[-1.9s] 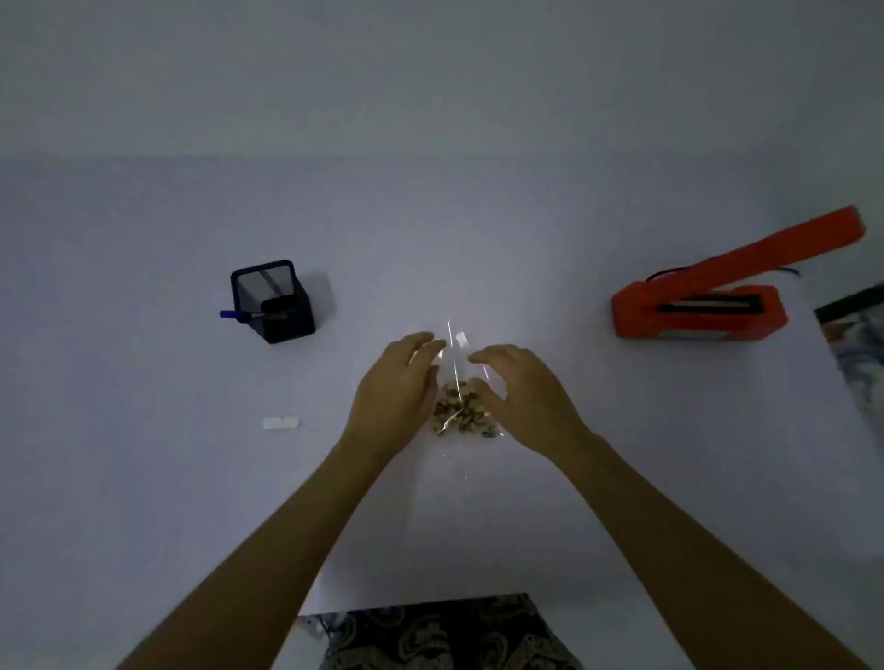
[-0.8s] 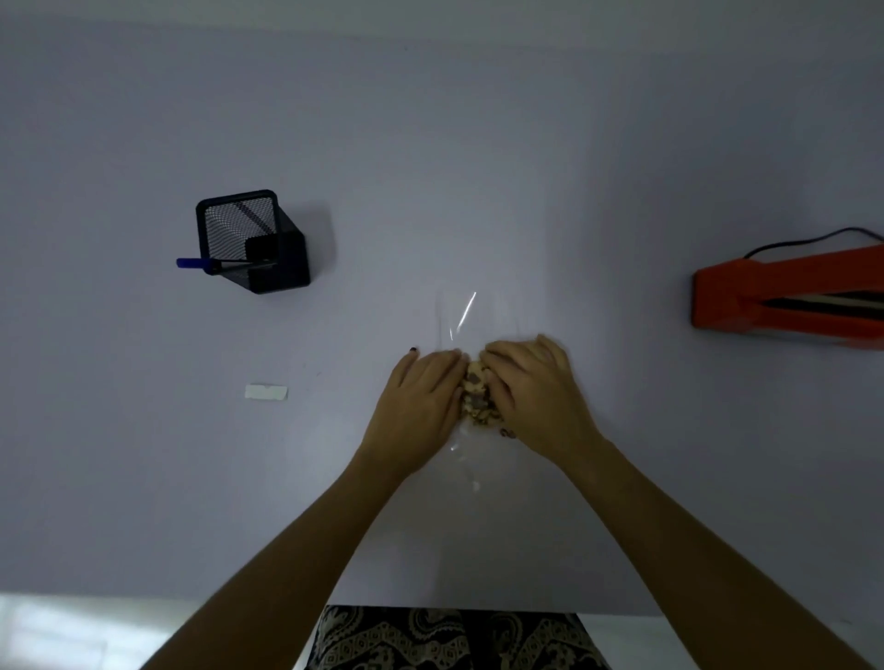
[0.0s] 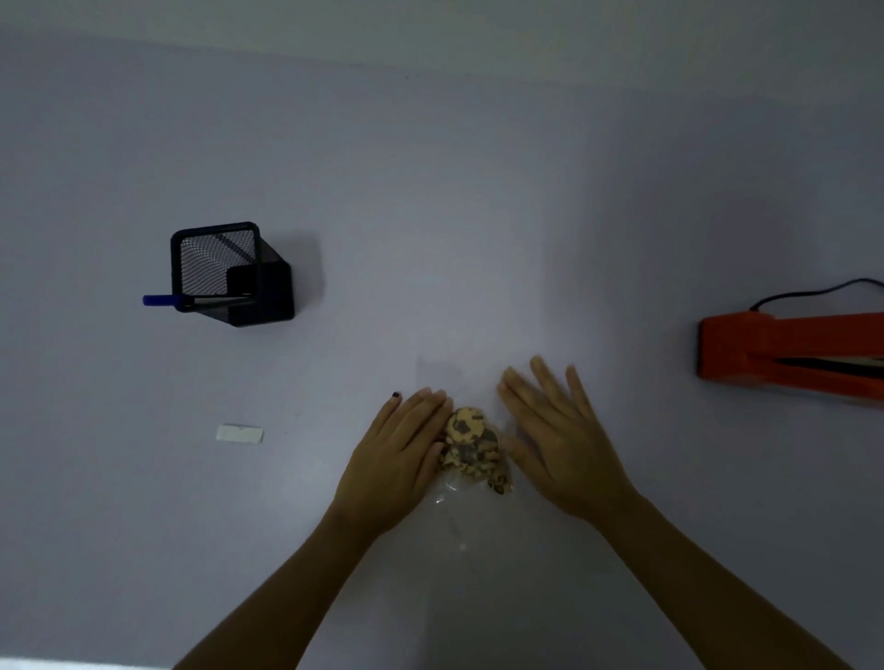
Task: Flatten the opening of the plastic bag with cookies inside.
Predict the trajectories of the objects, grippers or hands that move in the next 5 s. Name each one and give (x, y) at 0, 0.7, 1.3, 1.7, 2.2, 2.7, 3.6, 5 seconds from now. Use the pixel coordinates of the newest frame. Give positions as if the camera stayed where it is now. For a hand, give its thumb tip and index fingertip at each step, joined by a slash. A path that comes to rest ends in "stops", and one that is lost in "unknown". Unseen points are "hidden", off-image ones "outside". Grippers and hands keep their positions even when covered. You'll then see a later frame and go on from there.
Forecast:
left hand: (439, 435)/(443, 402) (444, 443)/(444, 403) (450, 444)/(448, 403) (450, 445)/(447, 402) (451, 445)/(448, 403) (452, 442)/(449, 400) (457, 447)/(451, 402) (459, 449)/(453, 403)
right hand: (502, 431)/(504, 382) (485, 446)/(476, 390) (475, 402)/(451, 348) (457, 392)/(434, 339) (466, 380)/(460, 327) (536, 428)/(529, 374) (507, 441)/(497, 397) (497, 387)/(528, 374)

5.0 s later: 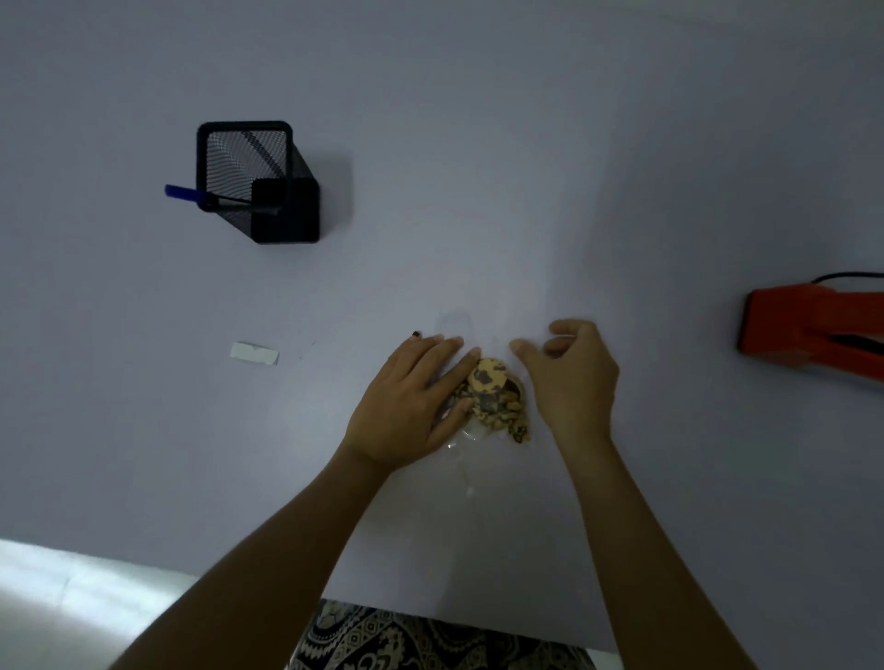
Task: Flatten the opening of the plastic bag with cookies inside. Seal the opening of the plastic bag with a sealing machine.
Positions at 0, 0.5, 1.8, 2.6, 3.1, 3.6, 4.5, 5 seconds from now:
clear plastic bag of cookies: (490, 380) (487, 387) outside outside outside outside outside outside
left hand: (471, 392)/(469, 347) (473, 397)/(466, 337) (868, 385)/(869, 407) outside outside/(883, 392) (882, 364)/(876, 388) (871, 363)/(857, 389) (829, 412)/(813, 407)
right hand: (518, 334)/(551, 325) (521, 345)/(530, 349) outside outside outside outside outside outside

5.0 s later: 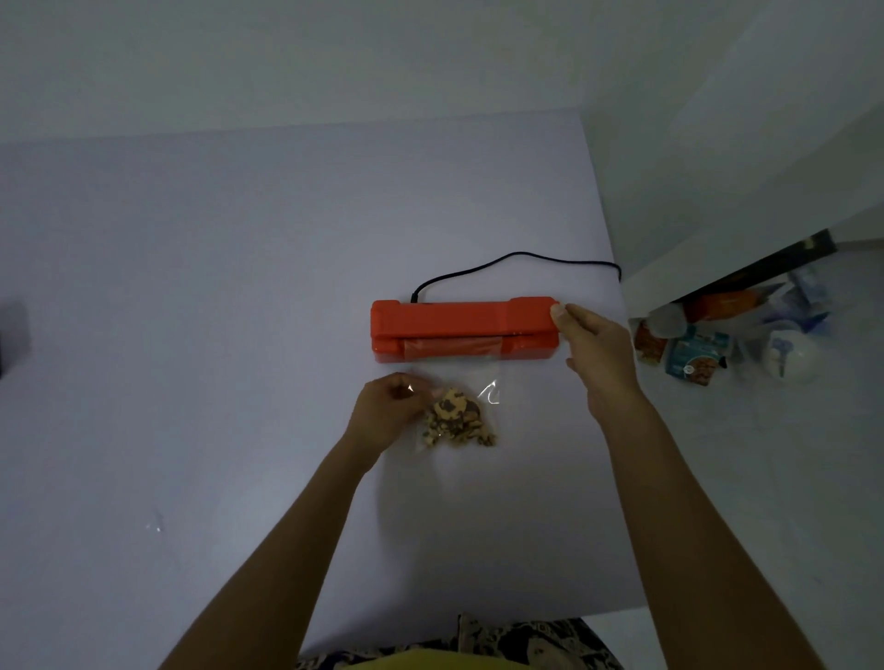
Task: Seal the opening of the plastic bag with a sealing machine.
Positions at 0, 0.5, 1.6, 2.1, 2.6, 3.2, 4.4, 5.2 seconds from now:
red heat sealing machine: (466, 326) (466, 327) (465, 327) (465, 328) (463, 319) (383, 319) (427, 318) (432, 322)
left hand: (436, 393)/(433, 392) (441, 411)/(438, 403) (443, 413)/(438, 406) (443, 406)/(439, 405) (405, 381)/(406, 380) (376, 324)/(370, 293) (391, 343)/(387, 297) (389, 342)/(390, 301)
right hand: (555, 304)/(562, 304) (557, 304)/(551, 311) (558, 304)/(553, 310) (554, 303)/(552, 310) (575, 275)/(561, 297) (397, 277)/(361, 214) (490, 353)/(481, 365) (477, 337)/(462, 354)

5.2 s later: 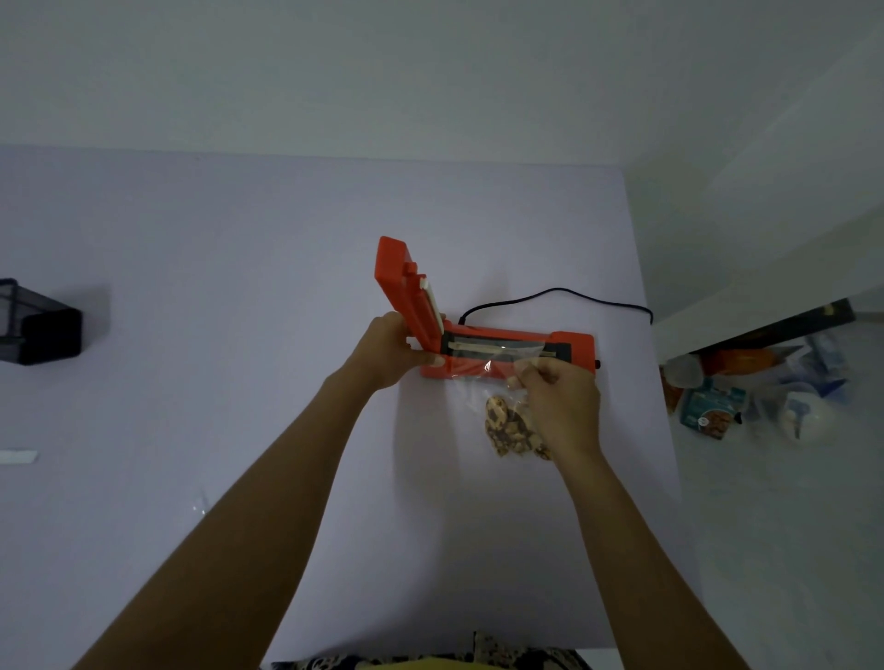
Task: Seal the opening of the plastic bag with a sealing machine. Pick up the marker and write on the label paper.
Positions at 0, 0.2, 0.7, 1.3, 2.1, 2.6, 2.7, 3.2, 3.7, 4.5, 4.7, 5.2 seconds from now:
clear plastic bag of cookies: (504, 409) (504, 410) (494, 410) (510, 394) (388, 450) (294, 439) (286, 437) stops
left hand: (440, 358)/(443, 320) (441, 358)/(443, 321) (440, 358)/(439, 325) (441, 367)/(410, 335) (355, 426)/(357, 433) (256, 417)/(243, 421) (254, 418)/(239, 398) (238, 452)/(241, 425) (218, 498)/(225, 464) (22, 473)/(31, 446) (19, 463)/(13, 425) (21, 452)/(14, 441)
right hand: (525, 361)/(511, 375) (523, 363)/(508, 376) (508, 360)/(495, 372) (544, 383)/(535, 379) (430, 419)/(428, 420) (318, 403)/(328, 397) (318, 404)/(340, 381) (298, 424)/(323, 394) (241, 445)/(248, 409) outside outside outside

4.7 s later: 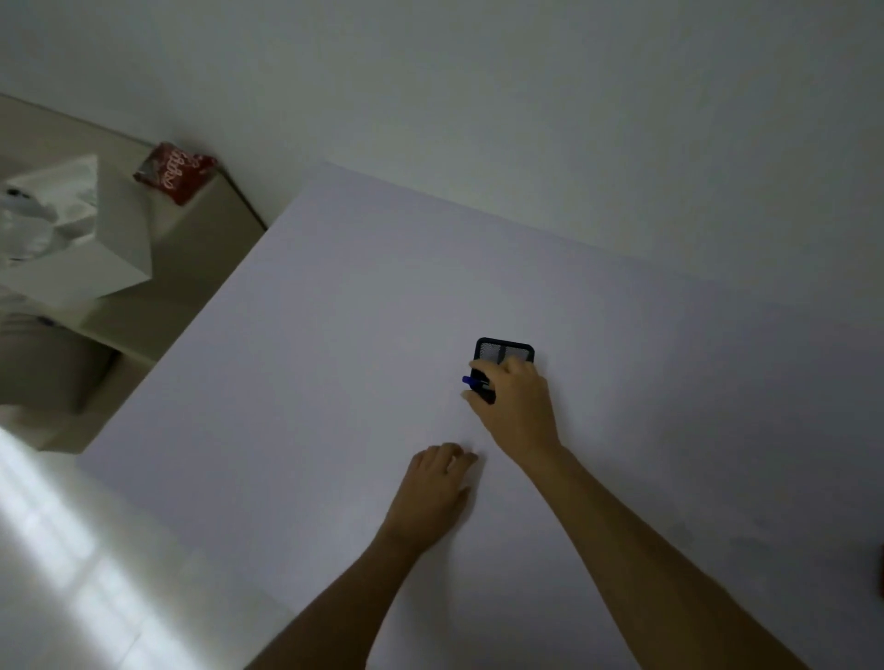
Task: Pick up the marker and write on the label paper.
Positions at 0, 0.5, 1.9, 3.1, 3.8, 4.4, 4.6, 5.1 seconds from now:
blue marker: (477, 384) (474, 382) (484, 380) (485, 390) (486, 415) (630, 394) (569, 417) (586, 411)
small blue marker cap: hidden hidden hidden hidden hidden (311, 337) (377, 348) (424, 393)
left hand: (466, 498)/(473, 462) (458, 482)/(450, 467) (467, 468)/(453, 461) (460, 410)/(465, 371) (447, 412)/(466, 406) (308, 343)/(311, 337) (388, 355)/(379, 348) (432, 397)/(428, 391)
right hand: (466, 391)/(475, 364) (464, 382)/(467, 369) (475, 382)/(478, 365) (474, 386)/(474, 390) (480, 418)/(481, 424) (616, 390)/(614, 410) (567, 378)/(547, 335) (564, 355)/(532, 409)

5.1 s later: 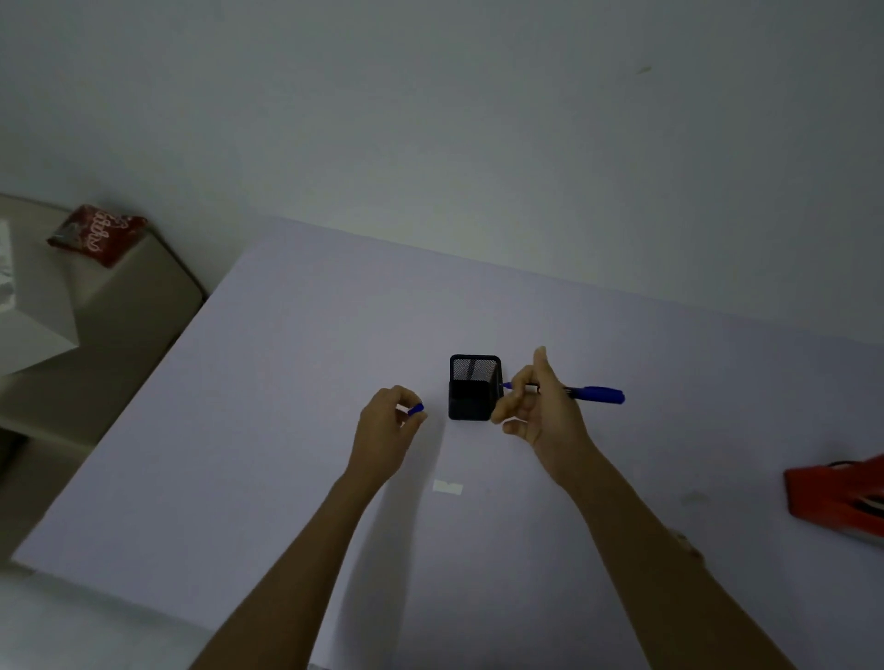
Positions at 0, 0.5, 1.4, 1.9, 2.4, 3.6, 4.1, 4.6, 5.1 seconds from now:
blue marker: (564, 392) (550, 400) (564, 420) (570, 432) (591, 446) (562, 461) (511, 476) (513, 468) (487, 490)
small blue marker cap: (414, 409) (413, 433) stops
white label paper: (447, 488) (447, 488) hidden hidden (442, 490) hidden hidden (480, 475) (459, 479)
left hand: (422, 411)/(418, 407) (409, 433)/(409, 433) (431, 534)/(442, 503) (469, 505)/(458, 496) (481, 503)/(467, 489) (473, 507)/(464, 474) (478, 495)/(480, 488) (480, 477)/(478, 467) (464, 483)/(467, 479)
right hand: (538, 350)/(521, 397) (518, 366)/(483, 389) (532, 386)/(497, 410) (538, 396)/(504, 421) (557, 409)/(522, 432) (525, 435)/(500, 465) (483, 479)/(489, 471) (489, 468)/(497, 468) (494, 473)/(481, 473)

